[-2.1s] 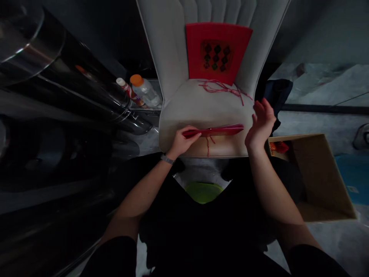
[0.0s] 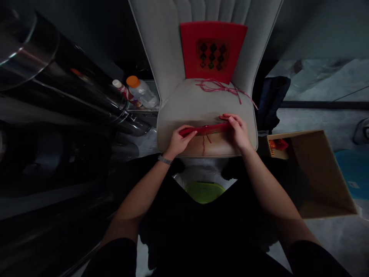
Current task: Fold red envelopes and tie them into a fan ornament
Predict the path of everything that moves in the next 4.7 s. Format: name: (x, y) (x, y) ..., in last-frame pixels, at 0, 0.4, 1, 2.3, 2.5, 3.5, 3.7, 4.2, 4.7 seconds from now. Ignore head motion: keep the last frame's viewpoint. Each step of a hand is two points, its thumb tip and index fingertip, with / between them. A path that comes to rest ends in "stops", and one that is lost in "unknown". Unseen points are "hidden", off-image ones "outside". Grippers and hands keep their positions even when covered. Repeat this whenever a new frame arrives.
bundle of folded red envelopes tied with string: (208, 129) (208, 129) (207, 131) (205, 132) (201, 129) (192, 107) (196, 110) (198, 110) (209, 120)
left hand: (197, 132)/(195, 130) (197, 132)/(195, 130) (199, 133)/(197, 131) (198, 133)/(197, 131) (194, 129)/(192, 126) (180, 115)/(178, 112) (183, 116)/(182, 113) (184, 118)/(183, 114) (190, 128)/(189, 125)
right hand: (229, 118)/(224, 116) (229, 116)/(226, 116) (209, 130)/(207, 131) (211, 129)/(210, 130) (209, 129)/(205, 121) (208, 127)/(206, 132) (201, 132)/(205, 124) (204, 129)/(201, 140) (197, 135)/(203, 128)

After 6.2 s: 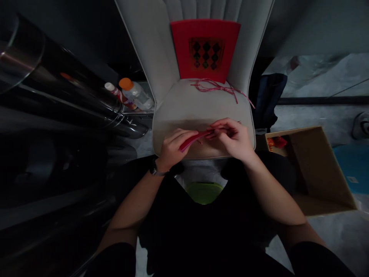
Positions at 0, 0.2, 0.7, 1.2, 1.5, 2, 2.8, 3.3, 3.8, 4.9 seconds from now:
bundle of folded red envelopes tied with string: (204, 135) (203, 135) (202, 136) (202, 130) (192, 117) (188, 121) (189, 124) (200, 124) (208, 133) (199, 132)
left hand: (193, 140)/(200, 133) (193, 140)/(199, 134) (196, 138)/(195, 135) (193, 132)/(190, 128) (181, 123)/(178, 118) (179, 121)/(177, 119) (182, 124)/(179, 122) (177, 123)/(168, 115) (207, 139)/(209, 129) (198, 128)/(199, 128)
right hand: (214, 130)/(212, 128) (214, 130)/(211, 128) (209, 136)/(209, 129) (210, 128)/(211, 122) (202, 134)/(203, 133) (197, 136)/(199, 139) (198, 132)/(199, 133) (206, 125)/(210, 127) (207, 134)/(210, 137) (200, 127)/(201, 124)

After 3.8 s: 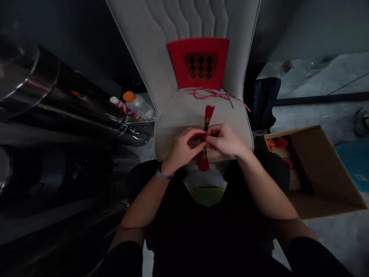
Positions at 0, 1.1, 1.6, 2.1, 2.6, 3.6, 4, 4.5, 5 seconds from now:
bundle of folded red envelopes tied with string: (205, 138) (198, 138) (196, 139) (195, 138) (196, 139) (200, 134) (200, 137) (201, 139) (201, 142)
left hand: (205, 144)/(207, 134) (197, 134)/(197, 134) (197, 134)/(198, 135) (194, 131)/(195, 131) (195, 132)/(196, 132) (203, 148)/(194, 126) (190, 142)/(197, 136) (195, 142)/(198, 137) (195, 144)/(200, 142)
right hand: (204, 139)/(208, 142) (198, 133)/(199, 130) (200, 130)/(201, 129) (197, 132)/(198, 130) (196, 133)/(197, 132) (191, 132)/(193, 132) (195, 139)/(199, 135) (197, 139)/(201, 135) (195, 140)/(199, 138)

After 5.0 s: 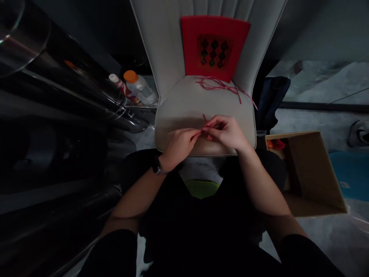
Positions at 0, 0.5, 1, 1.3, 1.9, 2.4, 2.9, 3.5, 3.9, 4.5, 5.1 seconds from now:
bundle of folded red envelopes tied with string: (206, 134) (202, 138) (201, 139) (203, 137) (207, 132) (211, 132) (193, 111) (200, 121) (201, 120) (192, 115) (195, 101)
left hand: (199, 135)/(204, 134) (199, 134)/(204, 131) (200, 132)/(203, 129) (199, 133)/(205, 130) (197, 133)/(205, 129) (199, 135)/(207, 130) (181, 111)/(180, 108) (190, 118)/(191, 117) (190, 118)/(187, 114) (189, 113)/(188, 114) (196, 119)/(191, 115)
right hand: (201, 131)/(205, 129) (205, 125)/(208, 120) (206, 118)/(207, 113) (203, 119)/(200, 116) (211, 118)/(210, 112) (211, 114)/(212, 108) (222, 108)/(220, 114) (206, 125)/(205, 121) (205, 125)/(203, 120) (197, 134)/(197, 127) (202, 122)/(208, 113)

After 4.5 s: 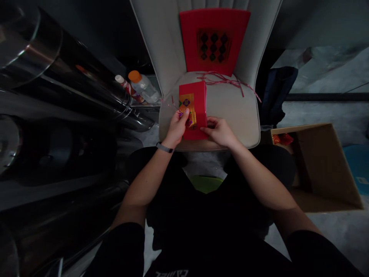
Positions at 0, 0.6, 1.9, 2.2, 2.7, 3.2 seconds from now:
bundle of folded red envelopes tied with string: (193, 110) (195, 95) (205, 107) (190, 92) (184, 94) (200, 104)
left hand: (191, 107)/(190, 109) (197, 113)/(193, 110) (200, 115)/(195, 108) (193, 105)/(191, 104) (191, 107)/(189, 107) (202, 113)/(201, 109)
right hand: (198, 128)/(199, 121) (203, 115)/(209, 107) (204, 118)/(206, 113) (202, 116)/(202, 110) (207, 120)/(205, 106) (215, 106)/(211, 111)

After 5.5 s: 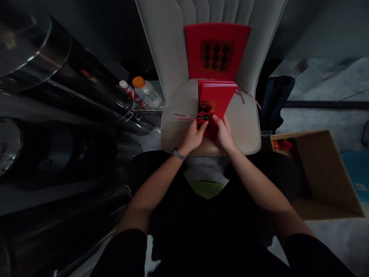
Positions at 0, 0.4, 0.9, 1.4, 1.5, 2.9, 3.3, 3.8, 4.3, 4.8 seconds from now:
bundle of folded red envelopes tied with string: (214, 106) (211, 108) (211, 110) (217, 110) (218, 114) (206, 125) (207, 124) (206, 124) stops
left hand: (209, 122)/(207, 116) (205, 121)/(203, 118) (201, 117)/(199, 119) (204, 128)/(203, 125) (204, 129)/(204, 127) (200, 120)/(198, 118) (194, 118)/(191, 118) (202, 125)/(204, 120) (200, 120)/(185, 99) (198, 123)/(198, 119)
right hand: (211, 115)/(209, 112) (209, 120)/(209, 116) (208, 121)/(208, 117) (209, 127)/(210, 124) (210, 127)/(210, 125) (205, 132)/(203, 130) (206, 131)/(205, 129) (204, 131)/(202, 128) stops

